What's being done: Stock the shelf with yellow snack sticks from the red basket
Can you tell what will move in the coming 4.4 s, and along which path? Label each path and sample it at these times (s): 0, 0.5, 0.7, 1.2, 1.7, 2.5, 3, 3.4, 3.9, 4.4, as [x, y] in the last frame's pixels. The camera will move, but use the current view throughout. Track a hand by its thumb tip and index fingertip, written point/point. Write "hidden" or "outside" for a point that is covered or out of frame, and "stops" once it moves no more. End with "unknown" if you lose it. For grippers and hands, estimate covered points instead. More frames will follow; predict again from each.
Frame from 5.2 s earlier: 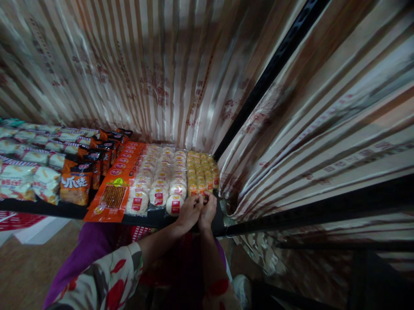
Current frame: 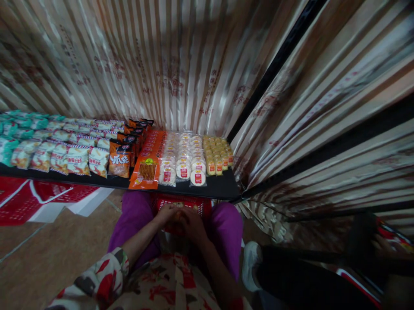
yellow snack stick pack: hidden [179, 212] [182, 209] [194, 201] [217, 188] [224, 179] [225, 172] stops
left hand: [178, 209]/[178, 212] [182, 205]/[180, 208] [183, 202]/[183, 203] [198, 194]/[197, 191] [216, 186]/[218, 181] [226, 180]/[228, 174] [223, 179]/[223, 171] [222, 180]/[225, 172] [225, 178]/[227, 173] [227, 179]/[230, 180]
right hand: [181, 217]/[178, 210] [181, 219]/[180, 209] [185, 215]/[185, 206] [198, 205]/[198, 196] [220, 191]/[222, 186] [228, 183]/[232, 177] [229, 174]/[234, 168] [227, 171]/[231, 166] [227, 174]/[229, 166] [227, 176]/[231, 168]

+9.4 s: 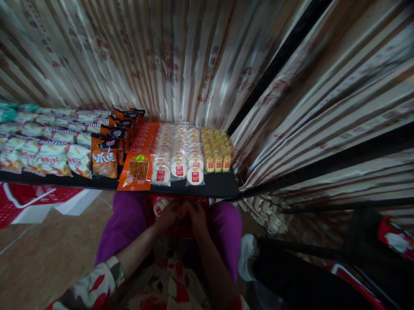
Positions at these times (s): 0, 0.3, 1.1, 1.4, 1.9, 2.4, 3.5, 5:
yellow snack stick pack: [184, 208] [190, 208] [200, 202] [203, 196] [217, 188] [223, 180] [236, 167] [233, 161]
left hand: [181, 213]/[185, 207] [184, 219]/[191, 212] [200, 212]/[203, 205] [201, 205]/[205, 199] [214, 195]/[215, 192] [220, 184]/[219, 185] [235, 171]/[231, 166] [236, 151]/[235, 147]

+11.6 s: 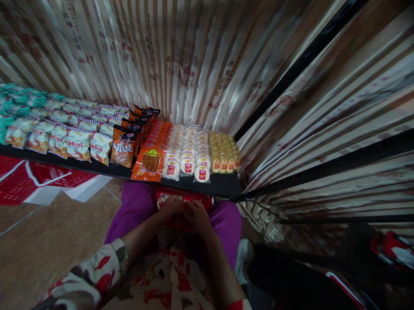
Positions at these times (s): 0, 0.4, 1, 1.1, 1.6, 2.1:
yellow snack stick pack: hidden hidden [192, 197] [195, 196] [206, 194] [216, 188]
left hand: [179, 203]/[182, 207] [185, 207]/[187, 207] [196, 200]/[195, 189] [197, 200]/[197, 188] [205, 196]/[207, 185] [210, 191]/[214, 189]
right hand: [188, 215]/[184, 204] [189, 217]/[185, 202] [194, 208]/[194, 203] [196, 207]/[196, 202] [208, 203]/[207, 194] [215, 194]/[217, 188]

